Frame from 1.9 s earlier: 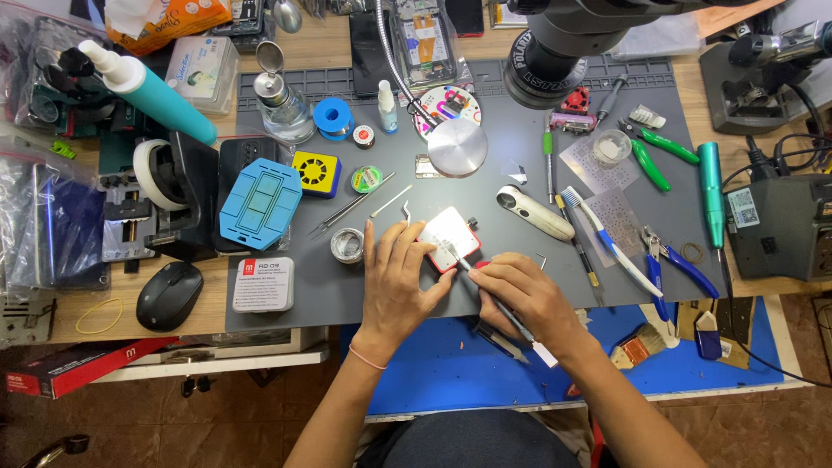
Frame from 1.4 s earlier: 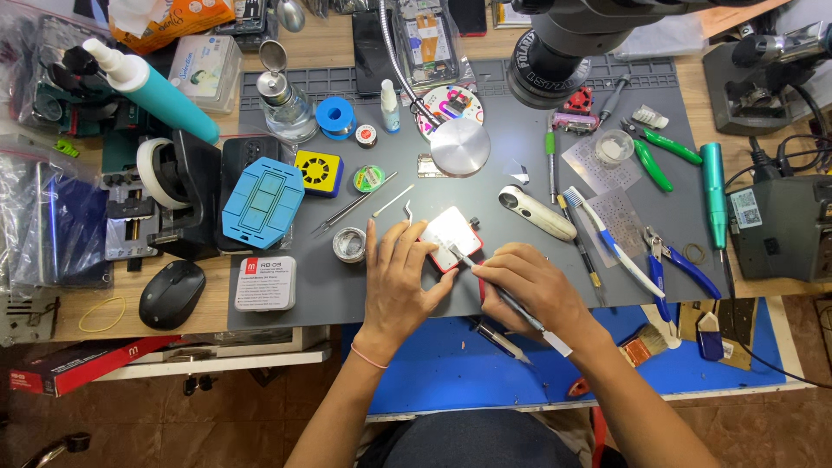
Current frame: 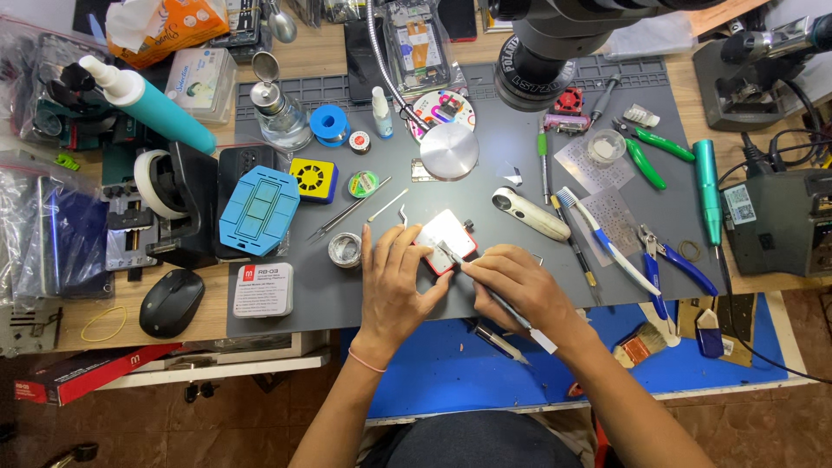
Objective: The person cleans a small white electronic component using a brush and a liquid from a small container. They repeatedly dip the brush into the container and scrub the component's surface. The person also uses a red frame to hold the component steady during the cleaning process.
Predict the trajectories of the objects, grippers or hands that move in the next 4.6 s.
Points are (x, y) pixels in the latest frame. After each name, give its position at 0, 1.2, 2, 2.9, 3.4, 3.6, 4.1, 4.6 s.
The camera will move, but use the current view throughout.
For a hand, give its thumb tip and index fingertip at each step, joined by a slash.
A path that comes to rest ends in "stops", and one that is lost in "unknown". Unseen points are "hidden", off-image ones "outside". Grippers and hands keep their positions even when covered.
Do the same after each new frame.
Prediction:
metal scraper tool with flat blade ends: (501, 300) (541, 271) (493, 306) (502, 294) (505, 292) (498, 291) stops
right hand: (476, 279)/(468, 275) (517, 256)/(499, 245) (461, 277)/(458, 269) (465, 270)/(463, 270) (467, 267)/(465, 269) stops

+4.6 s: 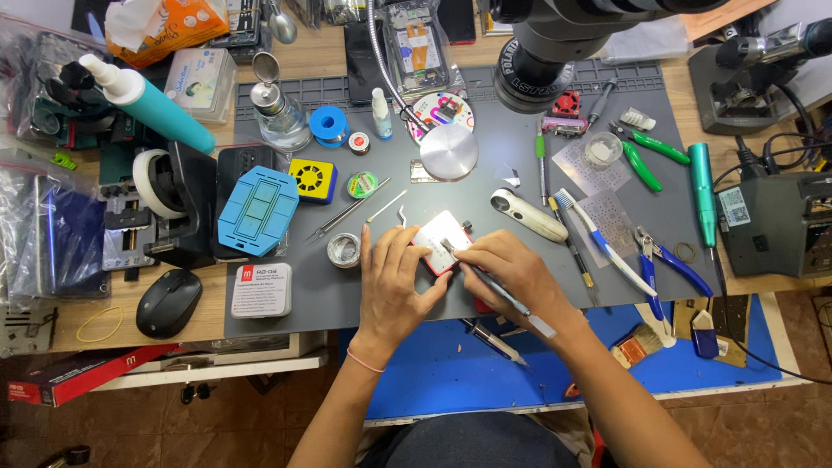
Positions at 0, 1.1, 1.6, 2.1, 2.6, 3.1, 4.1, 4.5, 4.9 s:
metal scraper tool with flat blade ends: (498, 289) (502, 302) (502, 293) (508, 297) (503, 295) (520, 290) (493, 295) (497, 298) (504, 303)
right hand: (463, 264)/(461, 264) (468, 271)/(467, 269) (468, 267)/(465, 267) (469, 267)/(468, 267) (468, 266)/(466, 266) (485, 262)/(477, 258) (467, 276)/(458, 266) (469, 275)/(463, 267) (472, 278)/(468, 274)

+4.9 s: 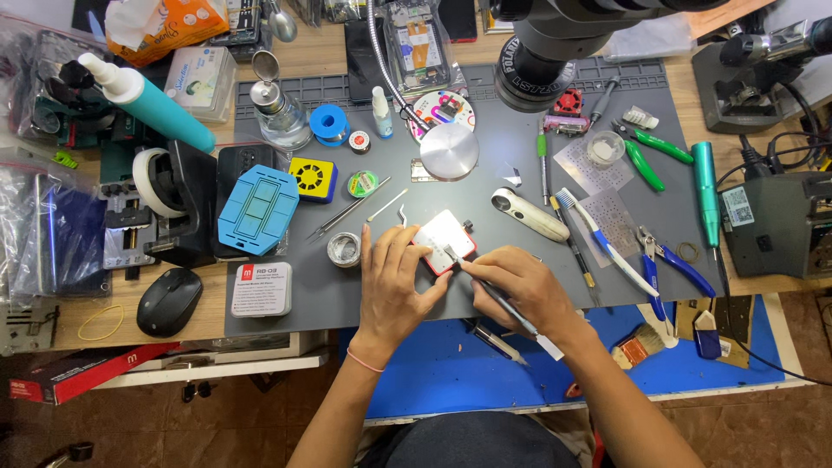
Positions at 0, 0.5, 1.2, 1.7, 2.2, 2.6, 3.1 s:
metal scraper tool with flat blade ends: (504, 303) (498, 292) (510, 302) (497, 296) (503, 308) (512, 305) (480, 295)
right hand: (473, 278)/(468, 274) (470, 268)/(463, 263) (476, 279)/(473, 276) (469, 272)/(461, 267) (469, 280)/(465, 276) (479, 276)/(471, 262) (448, 281)/(445, 273)

